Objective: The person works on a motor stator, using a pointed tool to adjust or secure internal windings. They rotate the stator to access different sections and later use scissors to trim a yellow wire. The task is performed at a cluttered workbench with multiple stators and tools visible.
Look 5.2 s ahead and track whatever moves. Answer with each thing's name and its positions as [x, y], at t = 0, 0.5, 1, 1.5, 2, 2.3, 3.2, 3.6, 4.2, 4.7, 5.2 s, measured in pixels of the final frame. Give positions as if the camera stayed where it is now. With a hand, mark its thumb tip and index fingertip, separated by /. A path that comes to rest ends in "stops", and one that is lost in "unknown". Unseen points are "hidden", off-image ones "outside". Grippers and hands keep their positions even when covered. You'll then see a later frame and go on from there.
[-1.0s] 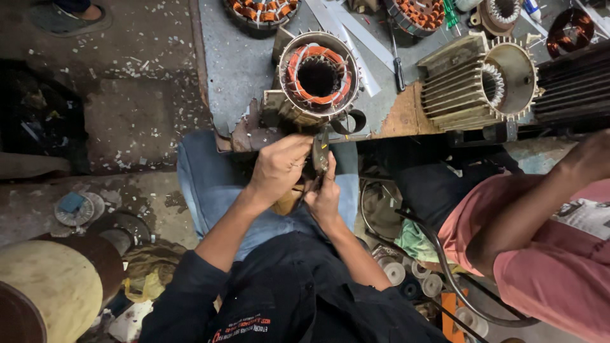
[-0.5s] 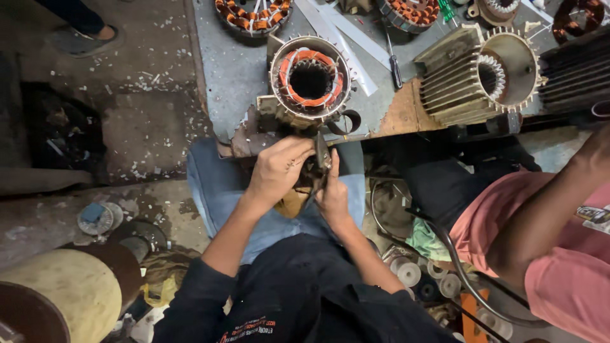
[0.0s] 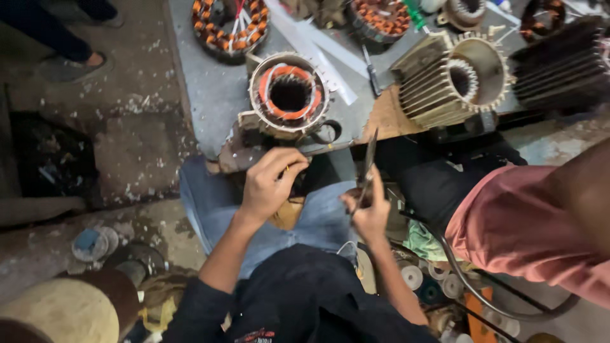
metal motor stator with orange windings and yellow leads: [288, 99] [288, 99] [288, 99] [288, 99] [288, 99] [273, 104] [250, 95] [253, 86] [258, 74] stops
large steel scissors: [367, 176] [372, 71] [353, 75] stops
thin black wire sleeve: hidden hidden hidden hidden [294, 199] [293, 194] hidden hidden hidden [303, 207] [282, 211]
left hand: [303, 165]/[300, 159] [304, 185]/[305, 180] [319, 239]/[322, 231] [292, 211]/[290, 204] [284, 150]/[273, 131] [322, 129]/[300, 94] [252, 108]/[233, 84] [213, 86]/[236, 86] [191, 165]/[197, 147] [292, 207]/[298, 204] [272, 214]/[272, 211]
right hand: [341, 195]/[372, 165] [342, 102]/[370, 55] [350, 148]/[348, 146] [285, 184]/[285, 195] [301, 195]/[297, 198] [306, 183]/[302, 183] [270, 141]/[284, 101] [252, 126]/[251, 81] [413, 326]/[389, 333] [324, 211]/[319, 196] [301, 220]/[296, 207]

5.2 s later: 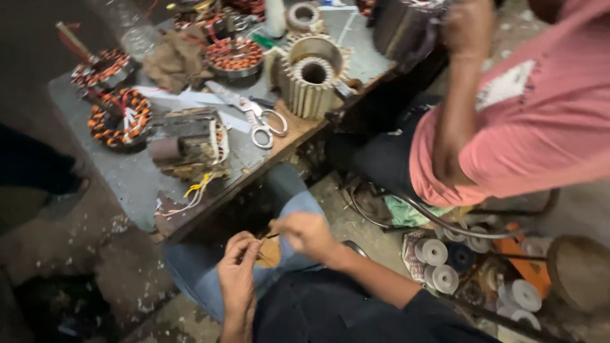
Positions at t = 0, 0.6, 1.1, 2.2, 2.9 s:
left hand: [257, 243]/[258, 241] [248, 230]/[246, 227] [242, 206]/[239, 202] [112, 17]/outside outside
right hand: [283, 236]/[271, 227] [258, 223]/[254, 219] [268, 158]/[255, 152] [147, 4]/outside outside

